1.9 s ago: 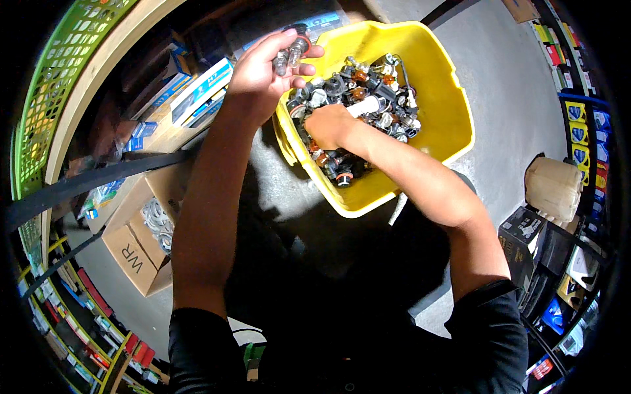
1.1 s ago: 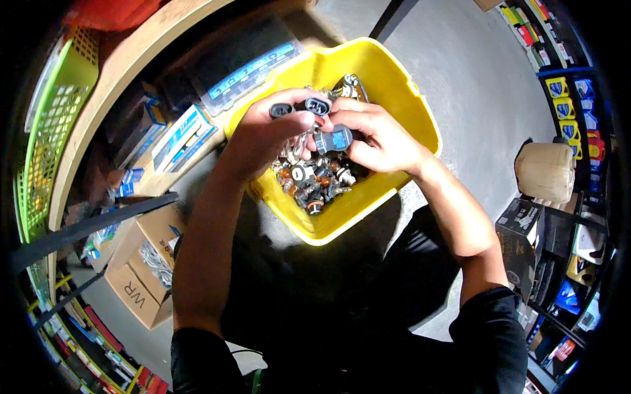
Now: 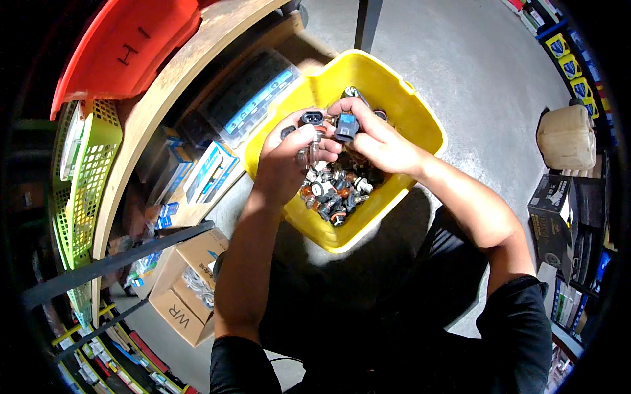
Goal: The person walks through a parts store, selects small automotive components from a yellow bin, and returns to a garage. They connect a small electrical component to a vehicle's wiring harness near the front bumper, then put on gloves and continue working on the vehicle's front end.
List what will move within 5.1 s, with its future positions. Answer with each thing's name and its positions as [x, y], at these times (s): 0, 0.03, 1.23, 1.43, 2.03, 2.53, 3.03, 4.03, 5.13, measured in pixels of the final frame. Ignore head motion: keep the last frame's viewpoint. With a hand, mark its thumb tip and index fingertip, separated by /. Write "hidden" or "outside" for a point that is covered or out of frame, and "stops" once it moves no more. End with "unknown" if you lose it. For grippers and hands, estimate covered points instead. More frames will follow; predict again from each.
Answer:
black halogen bulb with orange ring: [313, 119] [313, 119] [324, 123] [322, 124] [324, 126] [328, 129] [326, 128] hidden hidden
halogen bulb with grey-beige base: [289, 133] [289, 133] [299, 136] [298, 137] [301, 138] [307, 139] [304, 136] hidden hidden
left hand: [308, 125]/[323, 116] [308, 126]/[324, 117] [321, 133]/[325, 118] [320, 134]/[324, 119] [323, 136]/[325, 117] [330, 141]/[330, 115] [316, 149]/[324, 113] [470, 349]/[469, 317] unknown
right hand: [353, 135]/[333, 118] [353, 136]/[333, 119] [348, 129]/[330, 130] [348, 128]/[328, 130] [338, 131]/[325, 126] [333, 138]/[327, 125] [331, 137]/[325, 128] [478, 325]/[463, 295] unknown

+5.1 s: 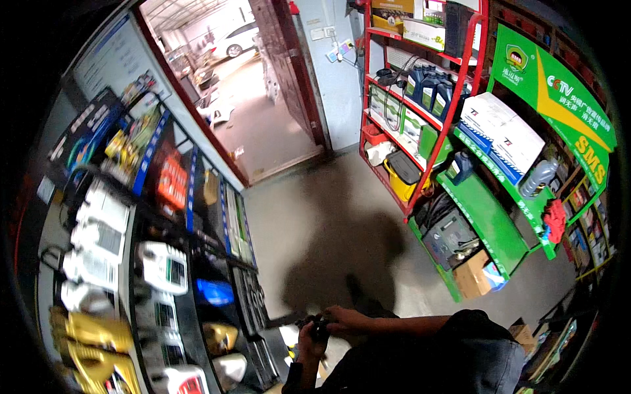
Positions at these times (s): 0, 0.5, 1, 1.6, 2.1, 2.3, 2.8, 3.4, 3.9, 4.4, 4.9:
halogen bulb with blue-marked black base: hidden [252, 217] [227, 131] [221, 77] [218, 69] [215, 65] [219, 56] [224, 47] [226, 39] [228, 38] [233, 42]
black halogen bulb with orange ring: hidden [248, 212] [224, 130] [217, 79] [216, 70] [213, 66] [217, 56] [223, 48] [225, 39] [226, 38] [231, 42]
halogen bulb with grey-beige base: hidden [242, 212] [220, 131] [214, 81] [214, 71] [211, 67] [216, 57] [221, 49] [224, 39] [225, 39] [230, 42]
left hand: [309, 325]/[312, 319] [241, 213]/[241, 210] [222, 132]/[222, 130] [219, 79]/[218, 77] [216, 70]/[215, 70] [215, 66]/[213, 66] [219, 56]/[218, 56] [223, 48]/[223, 48] [226, 39]/[225, 39] [227, 38]/[227, 38] [232, 42]/[231, 42]
right hand: [328, 324]/[325, 312] [314, 114]/[320, 110] [325, 64]/[332, 65] [295, 112]/[297, 114] [260, 89]/[261, 90] [270, 97]/[271, 97] [253, 72]/[254, 72] [257, 72]/[259, 72] [252, 51]/[252, 52] [258, 54]/[259, 55] [252, 48]/[253, 48]

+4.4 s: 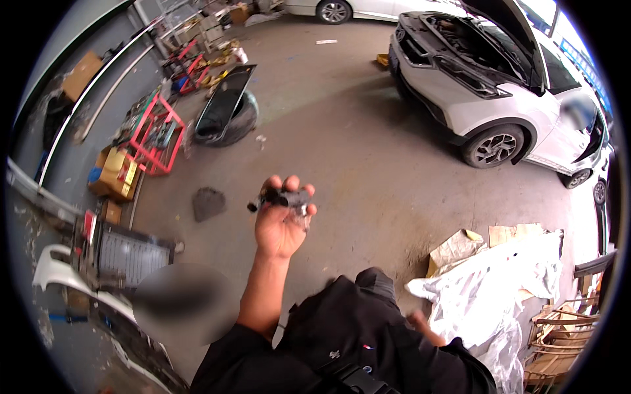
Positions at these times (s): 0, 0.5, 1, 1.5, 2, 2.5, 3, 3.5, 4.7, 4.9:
halogen bulb with blue-marked black base: [297, 200] [349, 78] [355, 31] [363, 11] [372, 0] [394, 1] [421, 3] [451, 10] [490, 27] [491, 26]
black halogen bulb with orange ring: [276, 197] [342, 73] [351, 29] [355, 10] [366, 3] outside hidden hidden [498, 31] [500, 30]
halogen bulb with grey-beige base: [256, 204] [338, 69] [349, 24] [353, 7] outside outside hidden hidden [497, 28] [499, 28]
left hand: [289, 208]/[281, 185] [345, 80]/[340, 75] [353, 33]/[351, 31] [355, 12]/[354, 12] [364, 3]/[366, 4] outside/[391, 1] [420, 1]/[421, 4] [451, 10]/[451, 11] [490, 26]/[490, 27] [491, 26]/[491, 27]
right hand: [414, 295]/[415, 297] [415, 149]/[417, 150] [356, 29]/[356, 31] [364, 10]/[363, 12] outside/[372, 0] [395, 1]/[395, 1] [422, 3]/[422, 3] [448, 10]/[450, 12] [496, 31]/[496, 32] [498, 30]/[499, 31]

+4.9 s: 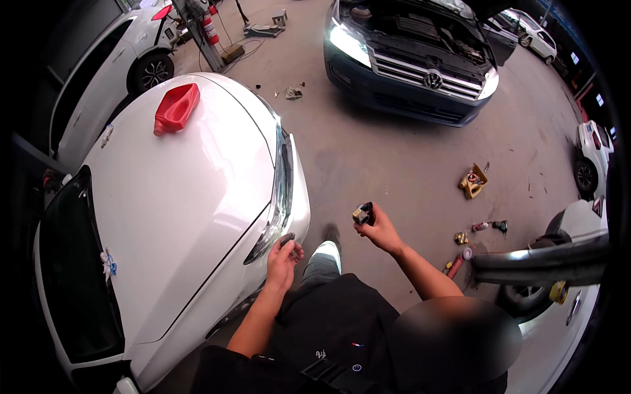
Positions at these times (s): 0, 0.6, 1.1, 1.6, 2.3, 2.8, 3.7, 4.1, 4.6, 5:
halogen bulb with blue-marked black base: [289, 242] [294, 56] [293, 58] [307, 59] [297, 55] [294, 59] [304, 68] stops
black halogen bulb with orange ring: [368, 210] [343, 69] [309, 75] [310, 94] [312, 91] stops
halogen bulb with grey-beige base: [360, 216] [338, 70] [306, 77] [308, 96] [311, 91] [311, 91] [308, 80] [306, 63] stops
left hand: [290, 242]/[295, 237] [292, 55]/[296, 57] [290, 58]/[294, 58] [305, 57]/[309, 58] [295, 54]/[298, 54] [291, 58]/[294, 58] [305, 65]/[306, 66] [306, 66]/[309, 66] [301, 63]/[304, 64] [301, 64]/[304, 65]
right hand: [356, 223]/[360, 214] [338, 82]/[342, 83] [308, 83]/[312, 83] [311, 101]/[314, 99] [315, 93]/[318, 92] [313, 88]/[313, 87] [309, 83]/[310, 84] [307, 67]/[307, 68] stops

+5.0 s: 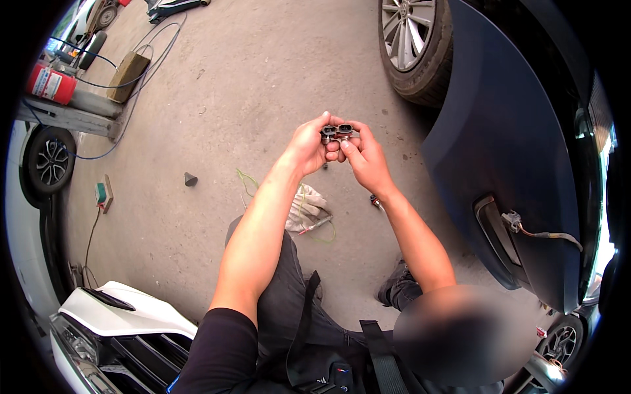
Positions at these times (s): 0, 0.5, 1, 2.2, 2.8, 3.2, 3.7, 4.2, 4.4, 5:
halogen bulb with blue-marked black base: [329, 132] [328, 134] [315, 129] [474, 190] [500, 233] [502, 244] [499, 250] [507, 250] stops
halogen bulb with grey-beige base: [345, 131] [345, 132] [342, 142] [347, 189] stops
left hand: [323, 115]/[340, 124] [326, 118]/[343, 126] [310, 116]/[322, 121] [472, 199]/[481, 183] [501, 254]/[510, 225] [498, 257]/[514, 230] [493, 260]/[511, 237] [501, 272]/[518, 231] [502, 264]/[513, 229] [500, 267]/[513, 233]
right hand: [345, 144]/[345, 128] [344, 145]/[344, 127] [342, 157]/[345, 146] [501, 244]/[520, 227] [537, 272]/[546, 258] [533, 264]/[535, 256] [527, 266]/[531, 254] [517, 279]/[533, 250] [516, 274]/[531, 247] [511, 274]/[527, 247]

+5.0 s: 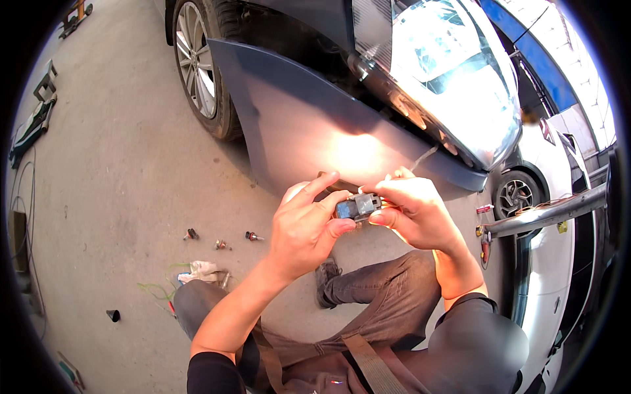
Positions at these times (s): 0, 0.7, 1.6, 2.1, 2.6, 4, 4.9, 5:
halogen bulb with blue-marked black base: [346, 209] [340, 205] [339, 211] [341, 210] [343, 219] [337, 202] [333, 187] [356, 190]
left hand: [354, 225]/[346, 195] [339, 223]/[333, 193] [334, 222]/[334, 196] [336, 223]/[336, 198] [339, 230]/[339, 205] [331, 213]/[327, 194] [246, 168]/[235, 152] [182, 157]/[180, 149]
right hand: [370, 221]/[368, 194] [367, 216]/[361, 189] [368, 211]/[371, 201] [371, 208]/[377, 202] [372, 216]/[377, 209] [365, 209]/[365, 186] [360, 205]/[353, 194] [373, 206]/[362, 193]

